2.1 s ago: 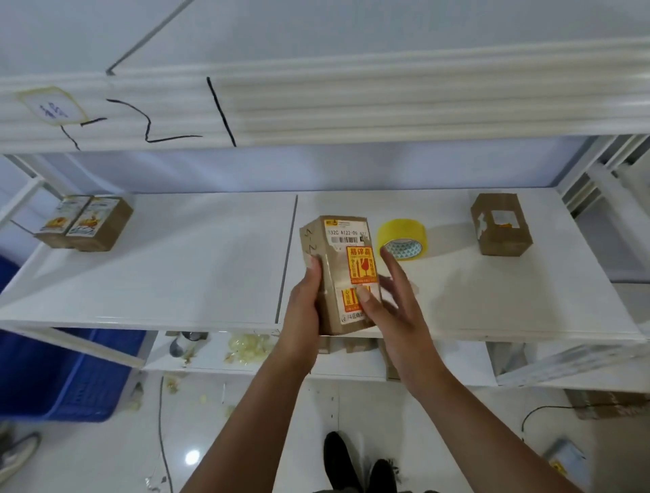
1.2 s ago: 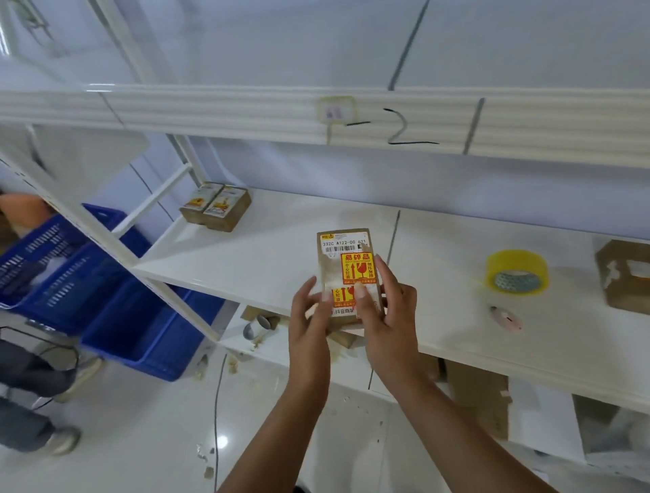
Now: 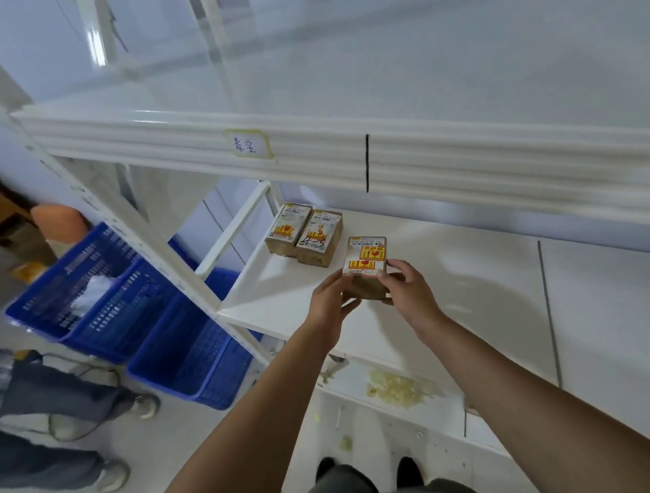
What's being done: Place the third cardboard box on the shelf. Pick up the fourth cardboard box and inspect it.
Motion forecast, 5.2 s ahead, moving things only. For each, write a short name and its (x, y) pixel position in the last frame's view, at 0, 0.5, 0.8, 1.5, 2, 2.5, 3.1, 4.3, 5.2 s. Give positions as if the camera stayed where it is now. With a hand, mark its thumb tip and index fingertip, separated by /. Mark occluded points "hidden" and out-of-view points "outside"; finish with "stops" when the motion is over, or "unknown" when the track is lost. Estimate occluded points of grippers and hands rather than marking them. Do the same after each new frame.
cardboard box with red and yellow fragile stickers: (366, 266) (356, 251) stops
left hand: (349, 275)/(357, 269) (339, 262)/(336, 262) (338, 261)/(335, 271) (347, 266)/(342, 277) (550, 356)/(560, 350) outside outside outside outside
right hand: (379, 271)/(383, 261) (367, 260)/(379, 249) (365, 261)/(381, 251) (375, 254)/(396, 245) (569, 359)/(571, 339) outside outside outside outside

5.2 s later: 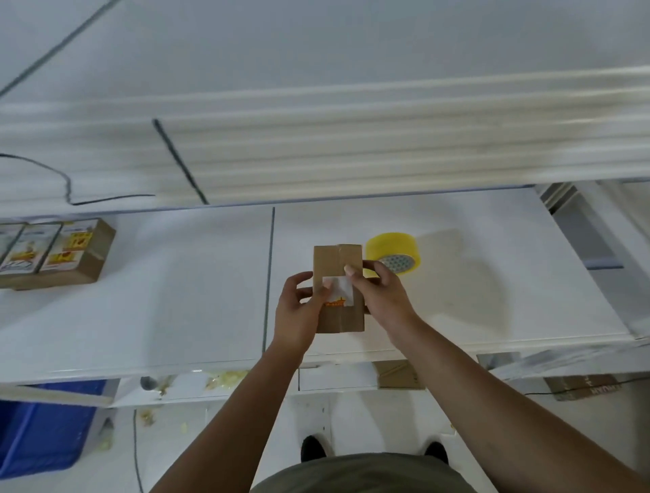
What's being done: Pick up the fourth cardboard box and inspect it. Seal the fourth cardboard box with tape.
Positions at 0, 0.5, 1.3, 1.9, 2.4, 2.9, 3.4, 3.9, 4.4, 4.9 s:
cardboard box with torn white label: (338, 288) (327, 287) (321, 272) stops
yellow tape roll: (392, 254) (392, 254) (397, 255) (405, 242) (372, 261) (397, 269) (390, 271) (395, 247) (398, 246) (426, 256)
left hand: (326, 277)/(314, 272) (318, 293)/(316, 282) (369, 263)/(376, 241) (372, 254)/(375, 245) (303, 254)/(306, 249) (291, 259)/(287, 262) (294, 262)/(277, 248) (354, 273)/(304, 250) (363, 272)/(336, 238) (363, 275)/(335, 236)
right hand: (347, 264)/(353, 262) (331, 291)/(331, 284) (385, 263)/(406, 249) (402, 256)/(416, 230) (379, 233)/(398, 258) (363, 252)/(393, 258) (359, 257)/(386, 262) (376, 235)/(385, 247) (375, 232)/(381, 241) (385, 244)/(398, 234)

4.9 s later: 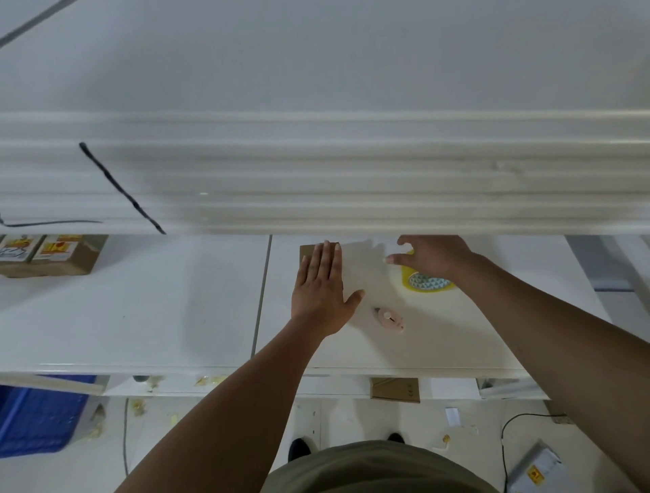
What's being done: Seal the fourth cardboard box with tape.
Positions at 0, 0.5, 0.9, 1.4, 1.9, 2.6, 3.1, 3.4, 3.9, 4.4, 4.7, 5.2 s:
cardboard box with torn white label: (320, 275) (320, 275) (320, 275) (320, 275) (320, 275) (320, 275) (309, 284) (310, 288) (314, 287) (313, 288) (306, 293) (301, 294)
yellow tape roll: (428, 272) (384, 263) stops
small pink box cutter: (389, 319) (373, 292) (359, 269) (353, 309) (360, 313) (369, 310) (368, 311) hidden hidden hidden hidden (369, 315)
left hand: (361, 287)/(334, 244) (355, 297)/(329, 247) (328, 284)/(320, 252) (326, 283)/(318, 252) (329, 283)/(306, 249) (311, 264)/(295, 247) (311, 293)/(291, 264) (310, 295)/(309, 275) (310, 295)/(297, 269) (306, 285)/(288, 269) (301, 288)/(288, 278) (357, 275)/(357, 271)
right hand: (385, 256)/(400, 246) (378, 315)/(385, 298) (347, 265)/(364, 265) (344, 312)/(356, 315) (358, 312)/(367, 302) (364, 315)/(368, 300) (361, 300)/(362, 295) (329, 299)/(330, 271) (326, 263)/(338, 259) (324, 268)/(333, 266) (317, 294)/(320, 271) (375, 264)/(381, 253)

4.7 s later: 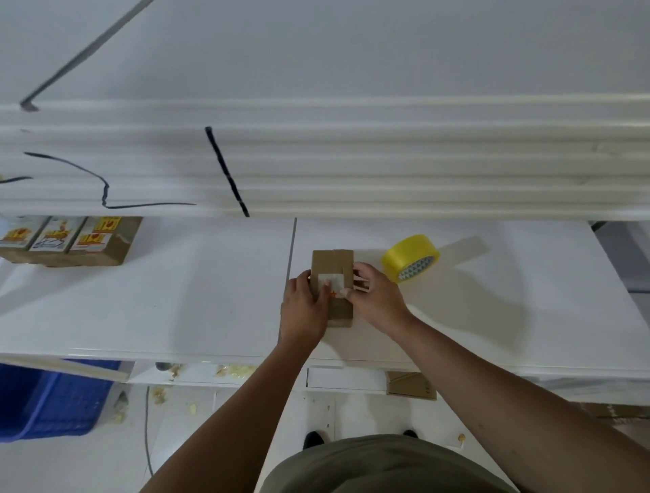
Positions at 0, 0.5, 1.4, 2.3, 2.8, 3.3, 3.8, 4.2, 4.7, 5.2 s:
cardboard box with torn white label: (332, 287) (327, 287) (327, 287) (327, 287) (327, 287) (327, 287) (330, 282) (338, 265) (339, 259) (340, 267)
yellow tape roll: (409, 258) (420, 261) (444, 257) (470, 246) (420, 274) (407, 283) (407, 280) (418, 259) (448, 264) (432, 288)
left hand: (327, 281)/(312, 271) (381, 270)/(381, 266) (366, 264)/(373, 265) (370, 244)/(372, 246) (297, 256)/(290, 256) (299, 268)/(291, 269) (365, 294)/(311, 269) (356, 281)/(312, 256) (344, 268)/(306, 245) (332, 281)/(341, 274)
right hand: (342, 288)/(345, 265) (400, 259)/(406, 248) (423, 265)/(427, 249) (452, 247)/(455, 234) (386, 250)/(411, 252) (376, 264)/(401, 262) (372, 266)/(396, 263) (413, 229)/(406, 229) (416, 232)/(434, 255) (394, 248)/(408, 274)

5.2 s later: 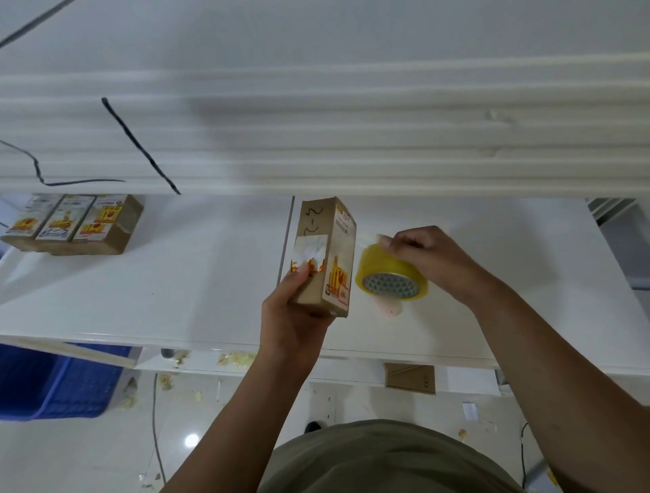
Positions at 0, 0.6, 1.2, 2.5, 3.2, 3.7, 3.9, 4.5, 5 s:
cardboard box with torn white label: (323, 256) (297, 257) (316, 264) (318, 248) (330, 253) (332, 257) (329, 250) (306, 253) (292, 244)
yellow tape roll: (391, 272) (386, 270) (386, 286) (395, 253) (396, 268) (393, 272) (394, 266) (375, 250) (406, 265)
left hand: (312, 269)/(324, 263) (272, 266)/(304, 256) (299, 280)/(337, 270) (339, 273)/(313, 255) (331, 279)/(338, 274) (335, 284)/(346, 272) (342, 277)/(344, 271) (303, 260)/(313, 264) (290, 253)/(313, 255)
right hand: (376, 237)/(393, 265) (382, 236)/(400, 260) (379, 250)/(395, 276) (380, 228)/(400, 252) (376, 237)/(397, 262) (368, 241)/(387, 272) (367, 237)/(396, 265) (392, 224)/(406, 255) (390, 237)/(408, 260)

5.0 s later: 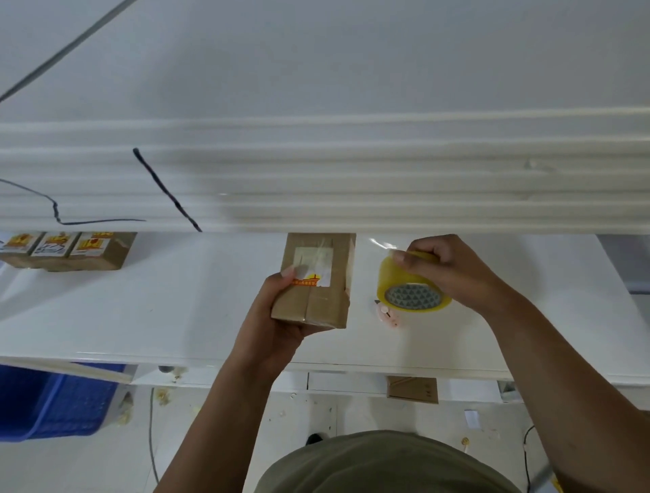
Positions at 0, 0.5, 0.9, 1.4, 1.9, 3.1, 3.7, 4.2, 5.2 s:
cardboard box with torn white label: (314, 278) (329, 288) (332, 291) (307, 291) (307, 291) (307, 291) (307, 291) (286, 301) (248, 276)
yellow tape roll: (414, 283) (432, 279) (432, 278) (420, 273) stops
small pink box cutter: (387, 314) (387, 314) (387, 314) (373, 307) (383, 294) (379, 294) (360, 312) (361, 309) hidden
left hand: (296, 271)/(317, 271) (327, 286)/(337, 290) (323, 289)/(304, 269) (365, 302)/(347, 263) (357, 301)/(341, 263) (343, 295)/(334, 262) (340, 314)/(329, 269) (341, 314)/(317, 273) (320, 279)/(309, 243)
right hand: (396, 253)/(413, 275) (409, 247)/(442, 264) (394, 253)/(419, 265) (377, 294)/(385, 296) (377, 300)/(382, 292) (385, 284)/(374, 290) (363, 305)/(381, 298) (342, 269)/(349, 272) (339, 248)/(330, 247)

